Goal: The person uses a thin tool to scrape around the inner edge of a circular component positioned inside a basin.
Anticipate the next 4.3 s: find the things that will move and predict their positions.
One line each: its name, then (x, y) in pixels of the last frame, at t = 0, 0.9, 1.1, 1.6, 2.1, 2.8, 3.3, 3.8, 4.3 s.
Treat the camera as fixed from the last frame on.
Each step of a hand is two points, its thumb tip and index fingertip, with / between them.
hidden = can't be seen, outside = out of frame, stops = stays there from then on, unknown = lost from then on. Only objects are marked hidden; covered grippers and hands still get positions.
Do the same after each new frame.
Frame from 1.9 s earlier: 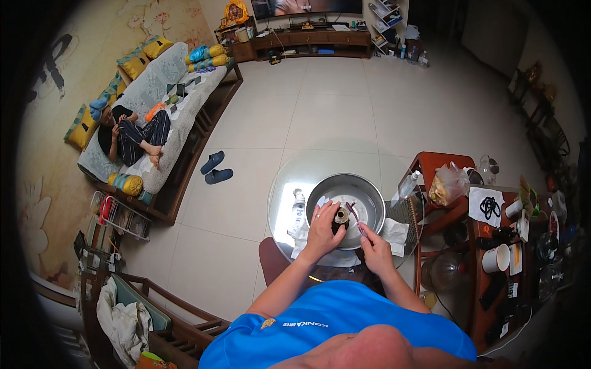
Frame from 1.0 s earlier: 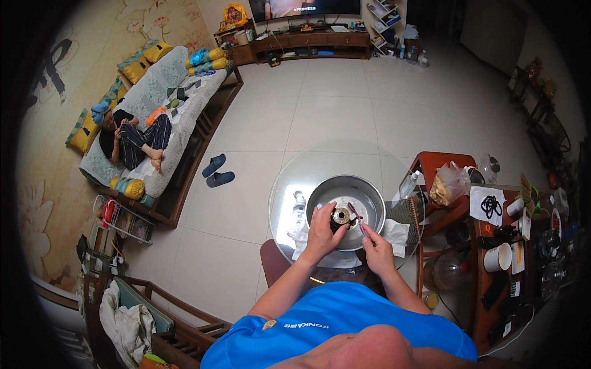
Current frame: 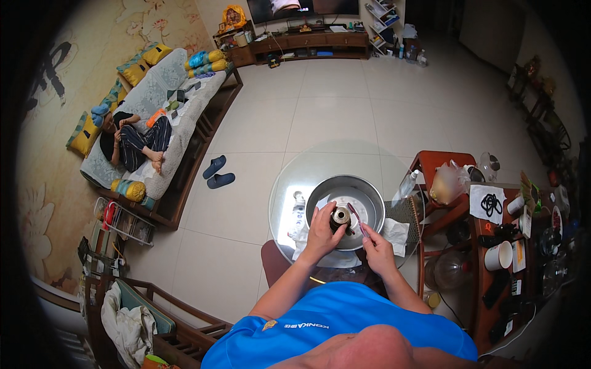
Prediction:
left hand: (344, 227)/(334, 202) (344, 227)/(334, 204) (343, 226)/(336, 205) (346, 235)/(339, 207) (337, 225)/(337, 206) (334, 219)/(330, 205) (334, 221)/(329, 209) (348, 229)/(339, 209) (345, 229)/(340, 210)

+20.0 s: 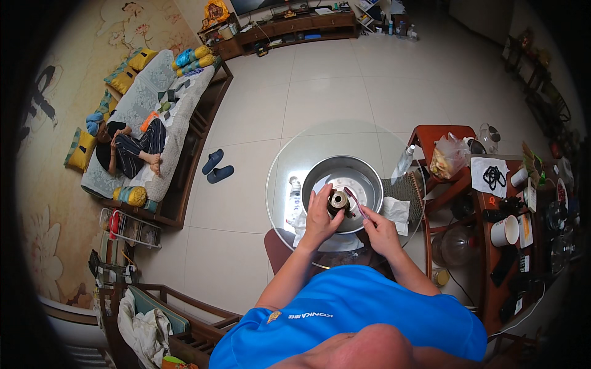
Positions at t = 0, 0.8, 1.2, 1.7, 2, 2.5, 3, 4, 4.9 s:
purple toothbrush: (357, 204) (357, 201) (359, 201) (360, 199) (361, 196) (357, 160) (354, 160) (355, 164) (349, 169)
right hand: (365, 220)/(362, 207) (365, 221)/(361, 208) (365, 218)/(362, 204) (368, 216)/(365, 200) (368, 213)/(366, 198) (363, 179)/(362, 165) (359, 181)/(359, 166) (361, 186)/(361, 170) (355, 191)/(355, 174)

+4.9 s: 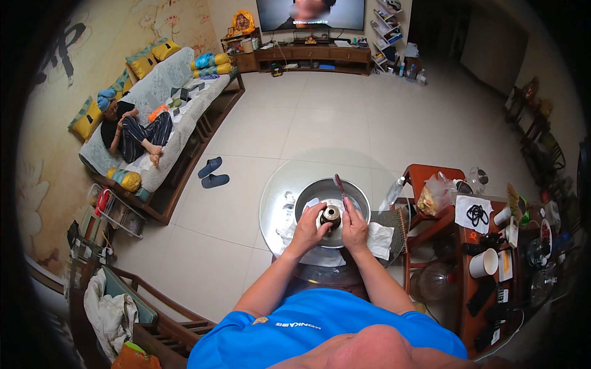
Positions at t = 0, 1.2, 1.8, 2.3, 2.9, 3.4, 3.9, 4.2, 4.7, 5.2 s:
right hand: (345, 212)/(346, 197) (343, 214)/(345, 198) (344, 214)/(345, 198) (343, 214)/(343, 198) (341, 214)/(343, 198) (344, 214)/(345, 199) (344, 215)/(346, 200) (345, 215)/(347, 200) (344, 218)/(345, 202) (352, 220)/(356, 205)

